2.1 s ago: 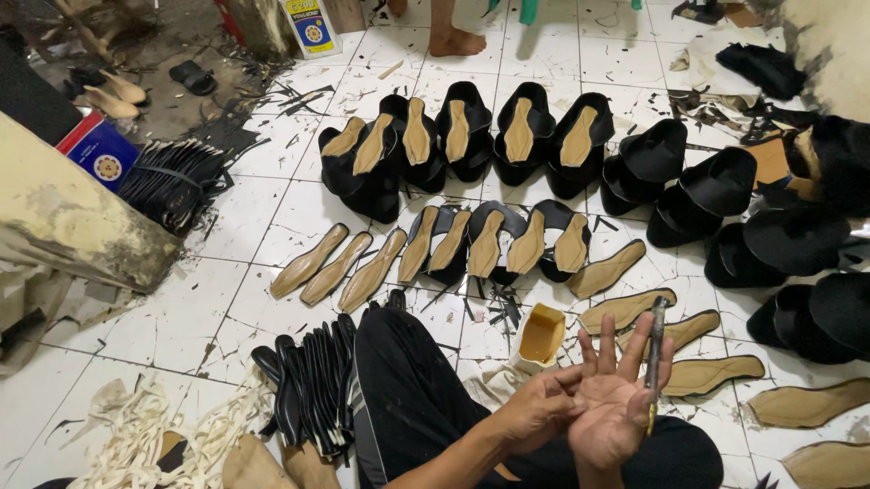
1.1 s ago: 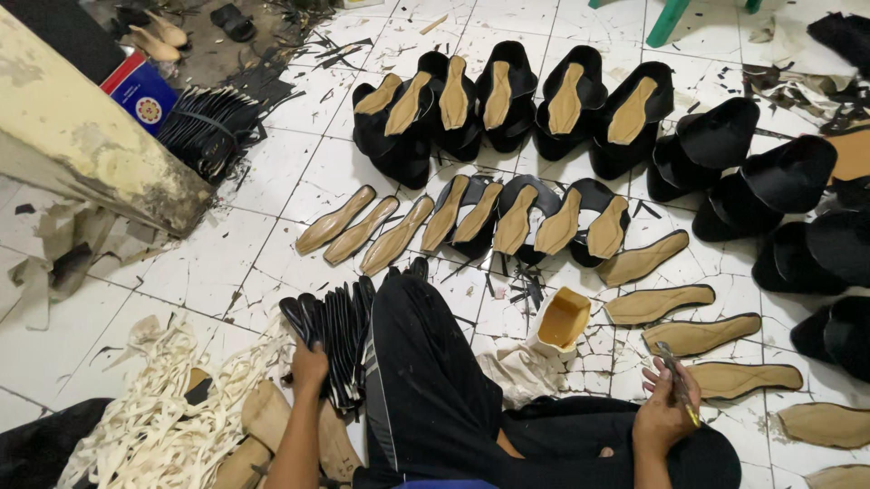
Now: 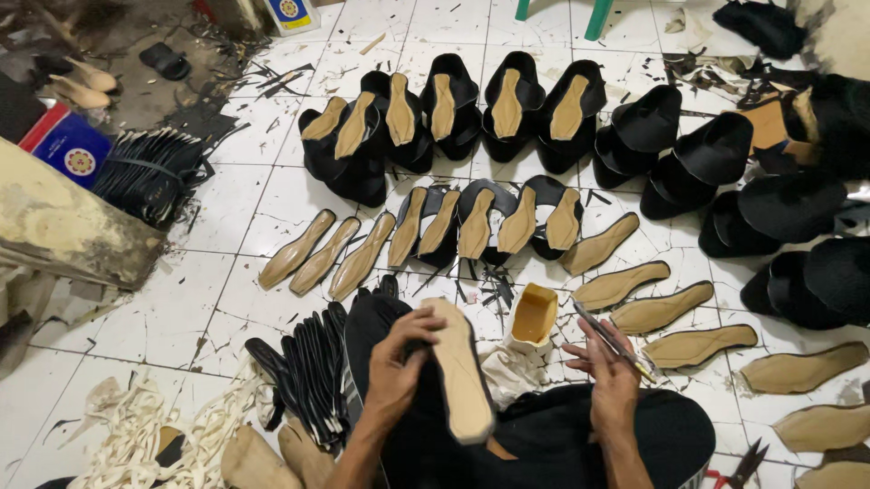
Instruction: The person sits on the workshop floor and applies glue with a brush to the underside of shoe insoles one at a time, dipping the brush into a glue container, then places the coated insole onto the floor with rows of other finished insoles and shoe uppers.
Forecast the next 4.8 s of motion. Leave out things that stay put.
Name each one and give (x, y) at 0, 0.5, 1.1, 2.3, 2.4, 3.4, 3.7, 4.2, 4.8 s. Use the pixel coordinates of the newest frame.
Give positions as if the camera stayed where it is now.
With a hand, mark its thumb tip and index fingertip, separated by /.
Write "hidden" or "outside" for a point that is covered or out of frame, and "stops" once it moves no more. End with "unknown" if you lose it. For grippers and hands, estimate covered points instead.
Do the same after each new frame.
glue brush: (612, 342) (613, 319) (618, 295) (564, 328) (567, 329) (532, 341) (531, 353) (527, 409) (500, 403)
tan insole with black edge: (459, 369) (526, 387) (462, 363) (461, 362) (466, 360) (494, 335) (487, 326) (478, 311) (478, 307)
left hand: (428, 355)/(434, 344) (503, 355)/(534, 339) (435, 333)/(481, 318) (442, 328)/(468, 307) (450, 327)/(474, 305) (460, 297)/(501, 284) (454, 287)/(495, 270) (470, 293)/(483, 258) (472, 289)/(482, 259)
right hand: (597, 343)/(603, 324) (563, 333)/(609, 297) (598, 294)/(595, 292) (552, 342)/(561, 335) (558, 333)/(568, 328) (511, 351)/(507, 339) (507, 359)/(509, 349) (494, 397)/(487, 381) (497, 401)/(486, 385)

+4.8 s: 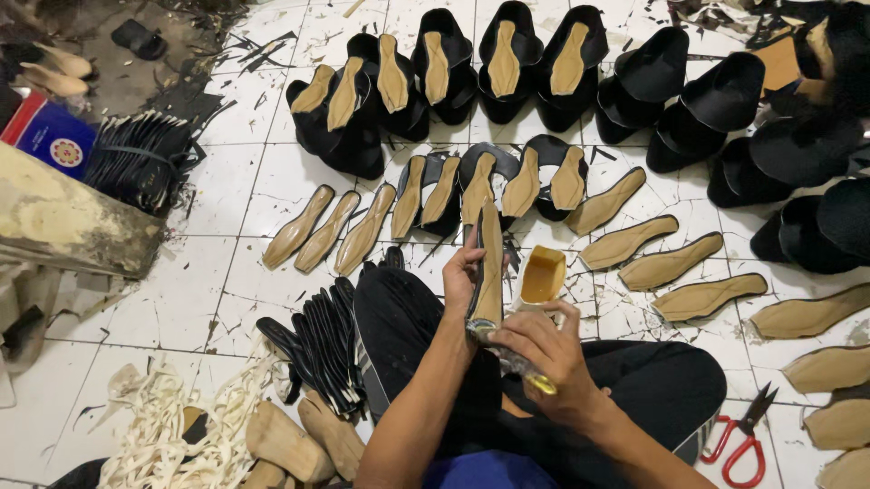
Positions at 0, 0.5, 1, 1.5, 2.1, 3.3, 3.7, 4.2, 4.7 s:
glue brush: (514, 360) (619, 254) (553, 274) (574, 279) (572, 254) (519, 350) (521, 345) (568, 298) (584, 313)
tan insole with black edge: (485, 269) (451, 241) (434, 307) (463, 308) (498, 303) (468, 268) (478, 269) (496, 282) (541, 320)
left hand: (477, 251)/(486, 221) (411, 267)/(438, 231) (405, 283)/(441, 260) (438, 292)/(467, 256) (469, 271)/(513, 247) (447, 251)/(468, 224) (455, 255)/(469, 225) (474, 268)/(499, 241) (495, 290)/(520, 287)
right hand: (510, 358)/(499, 343) (596, 257)/(595, 254) (539, 289)/(544, 282) (562, 287)/(566, 284) (546, 263)/(541, 257) (503, 352)/(500, 341) (511, 347)/(509, 334) (558, 306)/(545, 294) (585, 316)/(571, 308)

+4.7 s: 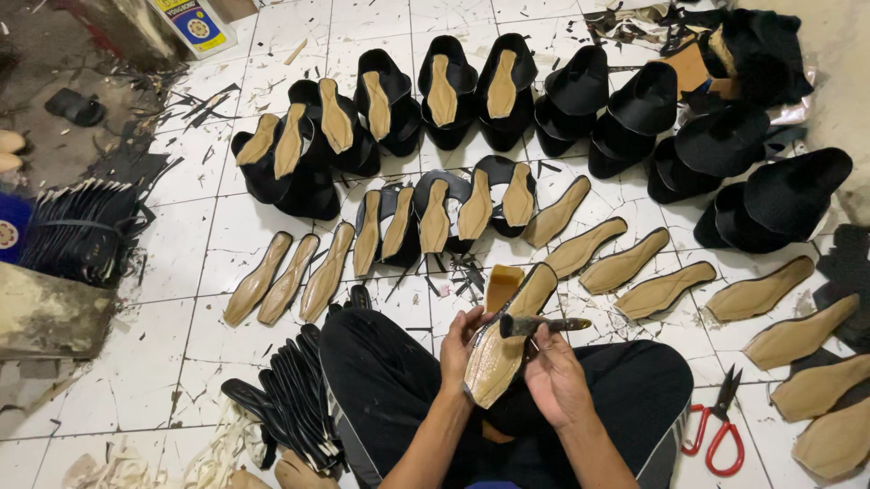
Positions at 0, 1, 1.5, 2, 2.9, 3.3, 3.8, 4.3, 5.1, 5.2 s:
glue brush: (544, 326) (650, 316) (625, 320) (625, 313) (647, 306) (652, 306) (655, 308) (652, 307) (649, 309) (645, 307)
tan insole with black edge: (508, 337) (550, 196) (575, 97) stops
tan insole with black edge: hidden hidden hidden hidden hidden hidden hidden hidden (286, 364) (314, 379)
left hand: (458, 315)/(484, 308) (518, 246)/(521, 241) (571, 117)/(571, 118) (534, 192)/(534, 183) (265, 413)/(251, 403) (306, 375)/(296, 360) (360, 376)/(336, 347) (326, 419)/(294, 391) (292, 401)/(280, 386) (295, 395)/(295, 384)
right hand: (545, 329)/(532, 323) (651, 314)/(638, 323) (627, 320)/(615, 312) (626, 316)/(615, 310) (640, 297)/(633, 298) (643, 296)/(636, 294) (648, 298)/(639, 293) (645, 297)/(637, 294) (641, 299)/(633, 294) (637, 296)/(631, 298)

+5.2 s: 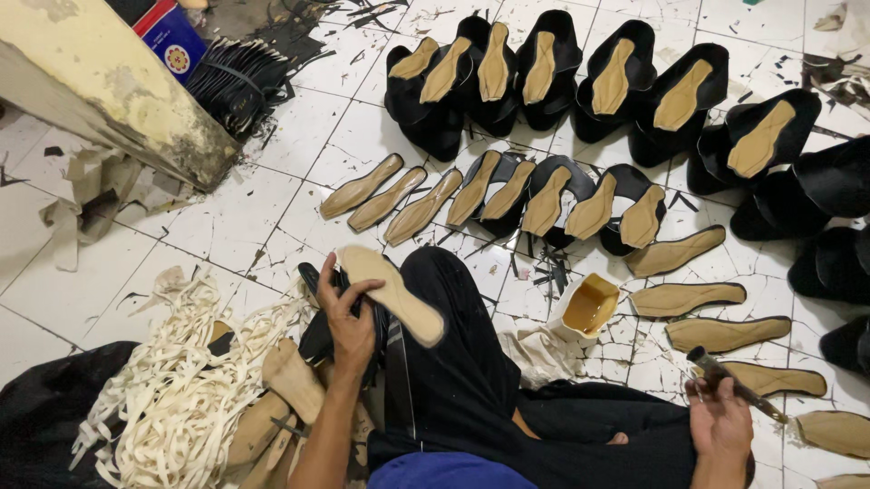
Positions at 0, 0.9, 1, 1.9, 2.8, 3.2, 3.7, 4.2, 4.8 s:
glue brush: (735, 384) (603, 310) (602, 310) (683, 279) (553, 396) (563, 405) (610, 310) (611, 315) (669, 284)
tan insole with black edge: (390, 293) (496, 335) (497, 336) (548, 343) (529, 301) (527, 296) (499, 247) (489, 314) (536, 339)
left hand: (368, 300)/(374, 290) (485, 318)/(505, 276) (482, 307)/(513, 286) (539, 307)/(568, 283) (526, 278)/(541, 249) (522, 266)/(543, 263) (452, 271)/(499, 243) (469, 289)/(509, 270) (517, 321)/(570, 295)
right hand: (732, 370)/(724, 369) (588, 315)/(592, 308) (584, 317)/(590, 311) (652, 275)/(648, 268) (541, 389)/(535, 374) (538, 387)/(540, 367) (601, 311)/(604, 304) (598, 327)/(604, 323) (638, 282)/(633, 274)

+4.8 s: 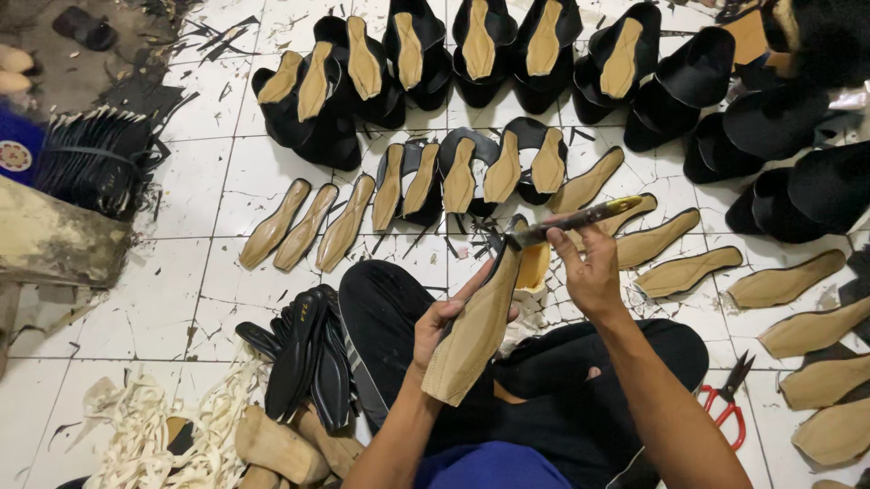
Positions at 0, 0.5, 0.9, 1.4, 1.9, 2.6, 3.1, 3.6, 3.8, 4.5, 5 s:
glue brush: (574, 221) (504, 314) (520, 283) (510, 277) (502, 306) (560, 270) (637, 289) (687, 318) (674, 315) (688, 306) (675, 281)
tan insole with black edge: (477, 315) (474, 282) (475, 283) (477, 285) (468, 275) (474, 277) (567, 301) (653, 129) (666, 89) (669, 77) (669, 77)
left hand: (453, 305)/(494, 262) (450, 270)/(477, 235) (452, 271)/(480, 235) (437, 255)/(488, 237) (444, 264)/(471, 227) (449, 264)/(477, 242) (498, 307)/(525, 309) (624, 166)/(623, 168) (658, 123)/(654, 125) (612, 229)/(617, 224) (334, 291)/(327, 271)
right hand: (547, 229)/(542, 223) (487, 329)/(480, 317) (500, 284)/(499, 274) (495, 286)/(491, 276) (492, 304)/(484, 295) (553, 279)/(548, 267) (633, 293)/(623, 283) (688, 319)/(676, 306) (676, 317)/(666, 303) (690, 309)/(678, 297) (672, 279)/(661, 275)

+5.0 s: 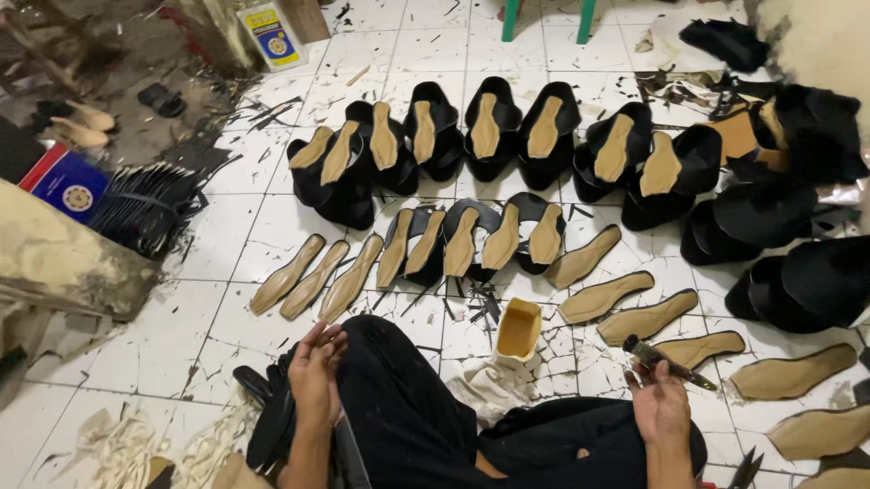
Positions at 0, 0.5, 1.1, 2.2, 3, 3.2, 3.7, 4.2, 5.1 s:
glue brush: (669, 364) (612, 358) (612, 359) (581, 332) (542, 339) (548, 335) (543, 318) (487, 404) (545, 326)
tan insole with black edge: hidden hidden hidden (341, 397) (366, 398) (416, 394) (469, 392) (459, 350) (420, 316)
left hand: (327, 345)/(324, 325) (293, 411)/(281, 391) (292, 409)/(274, 396) (338, 398)/(333, 377) (343, 375)/(367, 349) (395, 358)/(421, 331) (454, 352)/(483, 328) (446, 336)/(458, 296) (380, 328)/(419, 302)
right hand: (665, 362)/(655, 357) (610, 350)/(601, 350) (608, 348)/(602, 352) (566, 330)/(565, 329) (533, 350)/(538, 346) (540, 339)/(540, 335) (518, 323)/(516, 314) (468, 410)/(461, 398) (533, 330)/(534, 324)

